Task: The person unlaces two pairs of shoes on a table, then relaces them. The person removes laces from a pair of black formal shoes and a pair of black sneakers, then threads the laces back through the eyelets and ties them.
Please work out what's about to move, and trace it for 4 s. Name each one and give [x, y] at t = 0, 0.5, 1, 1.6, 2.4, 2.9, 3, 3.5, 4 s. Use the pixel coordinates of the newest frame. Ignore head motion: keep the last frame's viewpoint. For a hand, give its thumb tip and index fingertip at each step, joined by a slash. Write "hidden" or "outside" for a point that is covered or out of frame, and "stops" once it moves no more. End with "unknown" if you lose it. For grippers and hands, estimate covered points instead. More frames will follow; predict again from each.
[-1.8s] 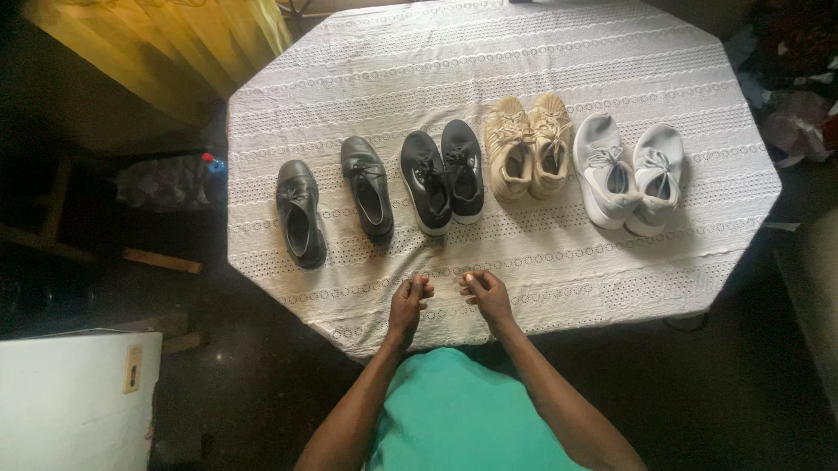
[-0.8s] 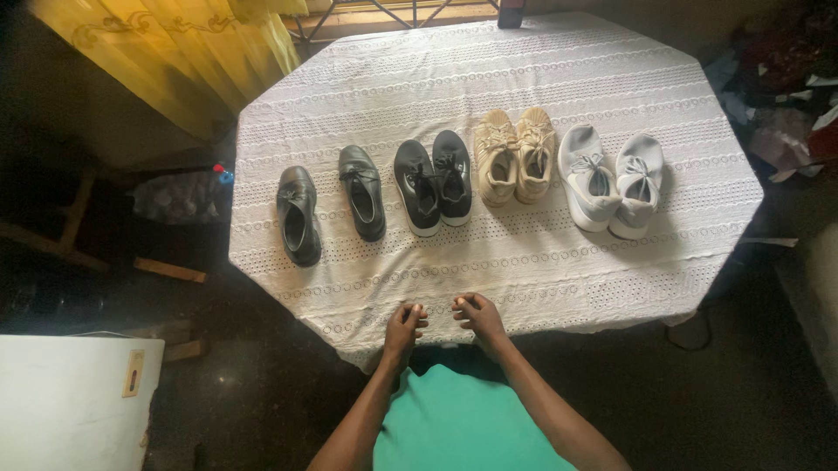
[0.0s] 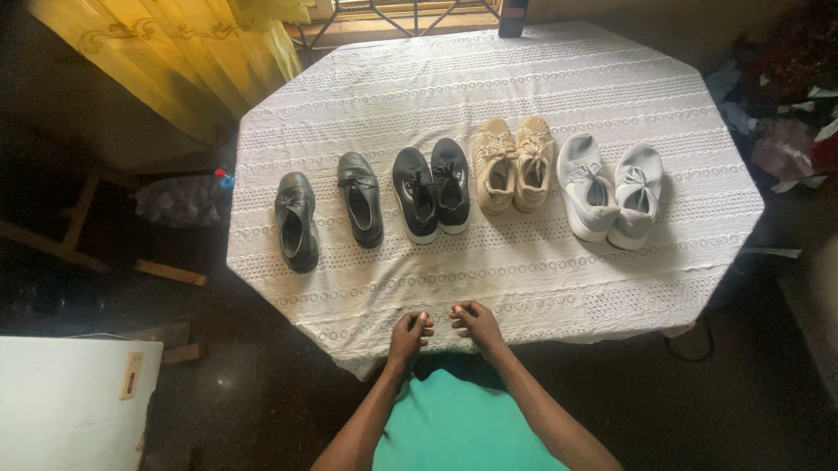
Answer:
black leather formal shoe: [296, 221] [296, 221] [296, 221] [296, 221] [312, 214] stops
left hand: [425, 315]/[428, 316] [421, 316]/[424, 318] [408, 316]/[411, 321] [332, 249]/[330, 245] [326, 224]/[316, 191] [332, 220]/[330, 201] stops
right hand: [457, 308]/[453, 309] [455, 310]/[451, 310] [441, 298]/[436, 301] [361, 251]/[359, 252] [322, 212]/[331, 211] [323, 205]/[332, 207] [317, 202]/[328, 206] [332, 199]/[341, 206] [325, 216]/[338, 215]

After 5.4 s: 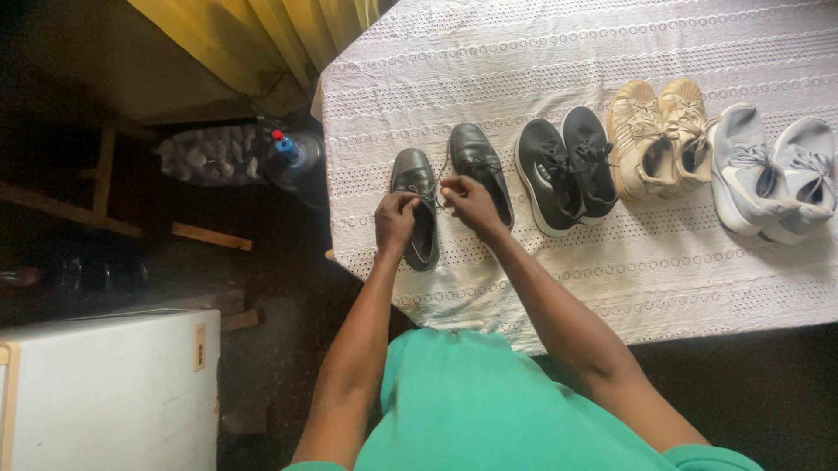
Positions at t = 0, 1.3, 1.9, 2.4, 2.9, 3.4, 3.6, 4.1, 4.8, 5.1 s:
left hand: [415, 200]/[413, 196] [404, 201]/[394, 185] [424, 210]/[424, 202] [405, 177]/[399, 178] [416, 200]/[416, 192] [427, 194]/[432, 191] [422, 190]/[423, 188] [391, 177]/[392, 164] [418, 188]/[417, 186] [421, 193]/[419, 191]
right hand: [444, 191]/[443, 183] [424, 193]/[431, 194] [433, 186]/[438, 193] [455, 171]/[453, 171] [426, 190]/[432, 189] [424, 191]/[433, 194] [431, 180]/[430, 184] [439, 167]/[437, 164] [430, 187]/[429, 181] [432, 186]/[434, 184]

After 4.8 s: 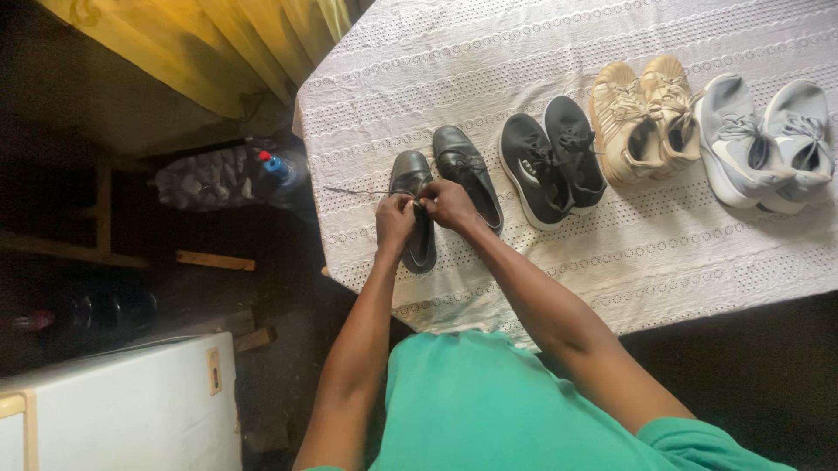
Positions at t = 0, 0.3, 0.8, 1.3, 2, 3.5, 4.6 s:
left hand: [412, 202]/[410, 200] [415, 207]/[413, 204] [421, 208]/[414, 207] [397, 193]/[392, 193] [353, 201]/[342, 189] [422, 202]/[417, 199] [401, 197]/[404, 196]
right hand: [421, 201]/[421, 195] [424, 200]/[426, 197] [421, 206]/[428, 200] [422, 184]/[424, 185] [437, 164]/[434, 156] [436, 218]/[442, 211] [414, 192]/[408, 184]

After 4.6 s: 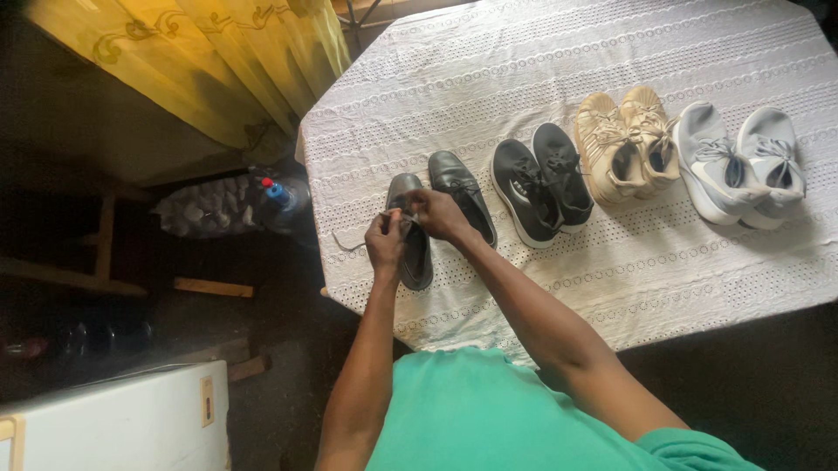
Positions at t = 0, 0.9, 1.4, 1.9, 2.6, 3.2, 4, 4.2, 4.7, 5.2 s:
thin black shoelace: [402, 217] [401, 224] [403, 225] [392, 221] [402, 221] [404, 221] [419, 209] [420, 201] [414, 203] [403, 230]
left hand: [397, 211]/[400, 209] [408, 228]/[409, 222] [402, 221]/[404, 219] [400, 270]/[381, 256] [407, 228]/[405, 216] [408, 229]/[402, 216] [417, 199]/[414, 203] [424, 191]/[423, 196] [417, 205]/[421, 198] [404, 207]/[406, 199]
right hand: [409, 204]/[403, 197] [410, 229]/[405, 222] [417, 228]/[424, 209] [421, 228]/[420, 207] [419, 213]/[419, 208] [414, 221]/[416, 211] [426, 210]/[432, 202] [418, 208]/[422, 204] [424, 199]/[423, 188] [412, 248]/[409, 245]

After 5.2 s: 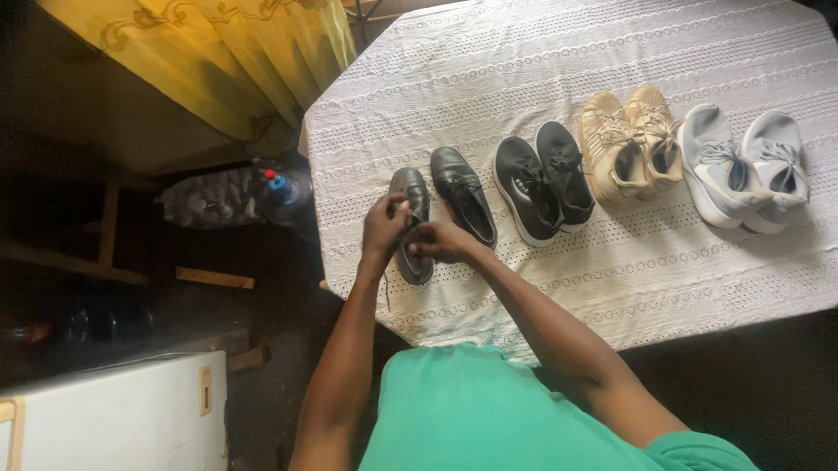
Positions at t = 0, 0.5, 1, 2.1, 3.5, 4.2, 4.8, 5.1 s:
thin black shoelace: [405, 226] [410, 231] [417, 211] [409, 210] [401, 199] [406, 211] [405, 220] [404, 222]
left hand: [406, 203]/[408, 195] [429, 251]/[433, 248] [411, 215]/[417, 204] [406, 207]/[400, 207] [410, 207]/[411, 204] [401, 210]/[412, 202] [393, 214]/[396, 212] [384, 215]/[388, 214]
right hand: [413, 245]/[410, 242] [423, 230]/[424, 226] [447, 196]/[441, 194] [414, 209]/[415, 208] [401, 189]/[401, 189] [411, 212]/[411, 208] [415, 219]/[422, 200] [418, 225]/[422, 213]

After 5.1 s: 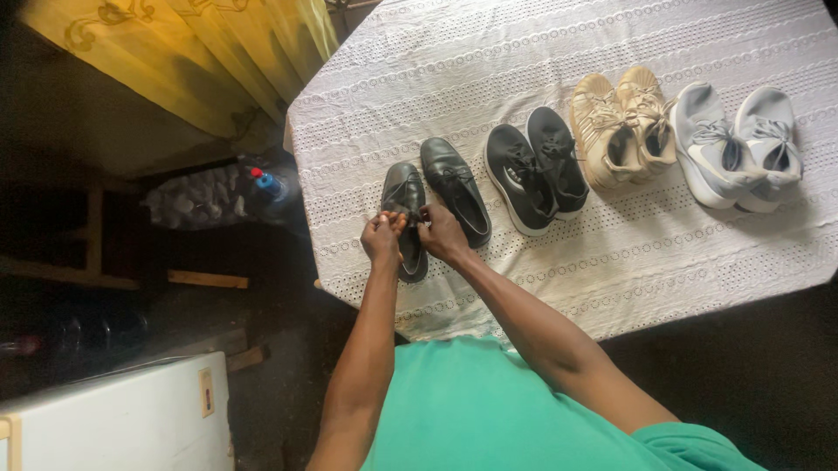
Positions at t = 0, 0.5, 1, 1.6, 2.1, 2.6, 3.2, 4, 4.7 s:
black leather formal shoe: [405, 222] [405, 222] [405, 222] [416, 227] [413, 244] [413, 244] [413, 244] [389, 239] [379, 237]
thin black shoelace: [405, 220] [419, 215] [398, 226] [401, 224] [451, 252] [377, 244] [361, 241] [352, 246] [352, 246]
black leather formal shoe: [456, 191] [456, 191] [456, 191] [456, 191] [456, 191] [456, 191] [456, 191] [459, 209] [466, 214]
left hand: [383, 212]/[387, 211] [411, 216]/[409, 212] [393, 219]/[390, 219] [399, 225]/[398, 199] [439, 246]/[451, 248] [380, 279]/[399, 280] [379, 267]/[363, 261] [383, 261]/[367, 231] [466, 225]/[453, 201]
right hand: [418, 223]/[423, 210] [454, 204]/[446, 203] [410, 225]/[411, 234] [412, 217]/[412, 222] [454, 222]/[447, 220] [376, 192]/[373, 190] [367, 199]/[373, 186] [489, 234]/[488, 210] [471, 201]/[475, 196]

